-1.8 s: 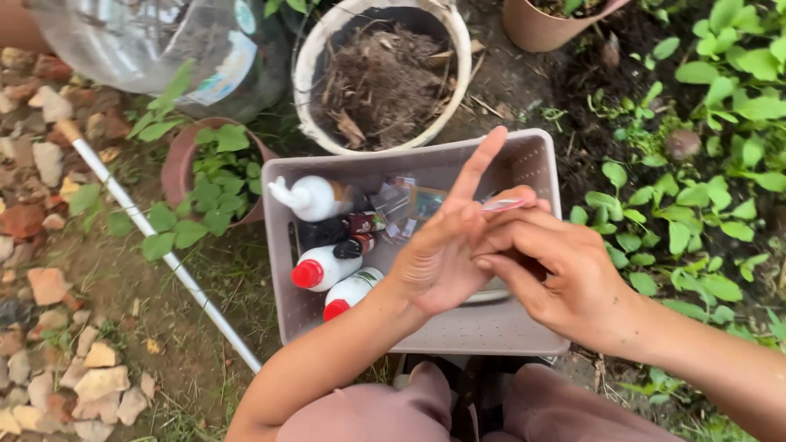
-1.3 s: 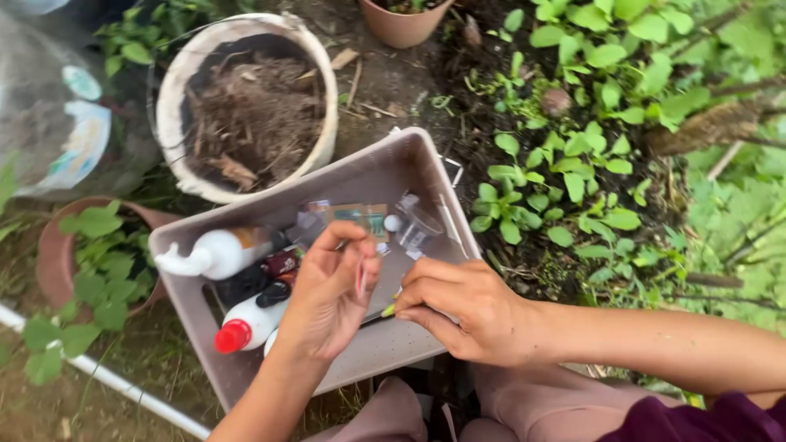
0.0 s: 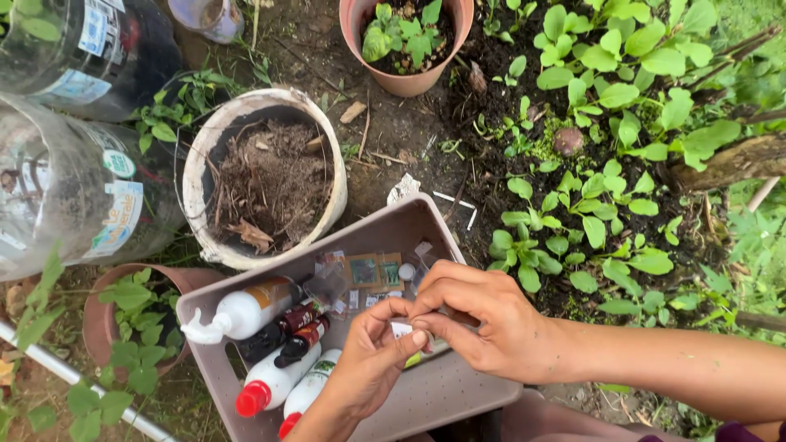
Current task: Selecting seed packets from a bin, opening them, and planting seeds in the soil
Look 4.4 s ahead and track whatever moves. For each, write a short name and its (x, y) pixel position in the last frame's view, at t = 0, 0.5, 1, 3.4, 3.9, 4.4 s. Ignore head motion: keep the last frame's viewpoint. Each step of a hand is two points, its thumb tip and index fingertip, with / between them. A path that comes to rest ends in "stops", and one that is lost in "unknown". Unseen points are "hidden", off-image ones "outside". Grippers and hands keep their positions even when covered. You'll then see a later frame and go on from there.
small clear seed packet with white label: (403, 330) (401, 291) (383, 302) hidden hidden hidden
left hand: (422, 335)/(419, 323) (418, 288)/(423, 299) (404, 293)/(405, 299) unknown
right hand: (415, 320)/(413, 317) (417, 235)/(419, 237) (404, 195)/(407, 200) (518, 3)/(517, 10) (509, 14)/(508, 22) outside

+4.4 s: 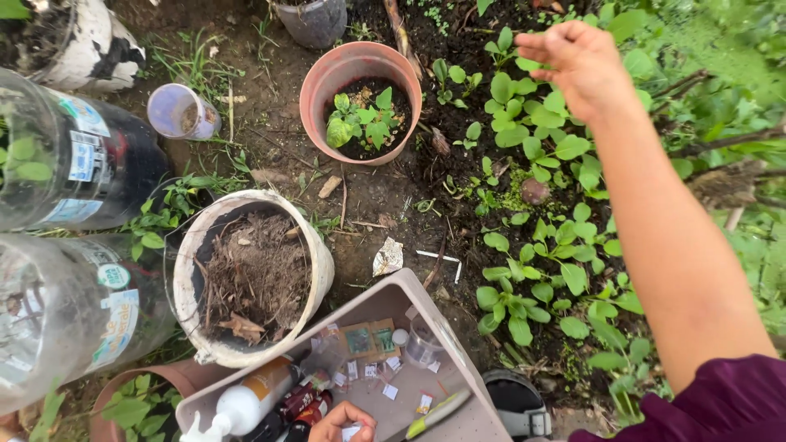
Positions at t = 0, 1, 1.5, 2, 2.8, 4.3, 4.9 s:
right hand: (539, 38)/(544, 44) outside/(779, 167) (679, 224)/(673, 227) (681, 248)/(662, 248) (653, 234)/(648, 238) (645, 254)/(634, 256) (640, 250)/(633, 253)

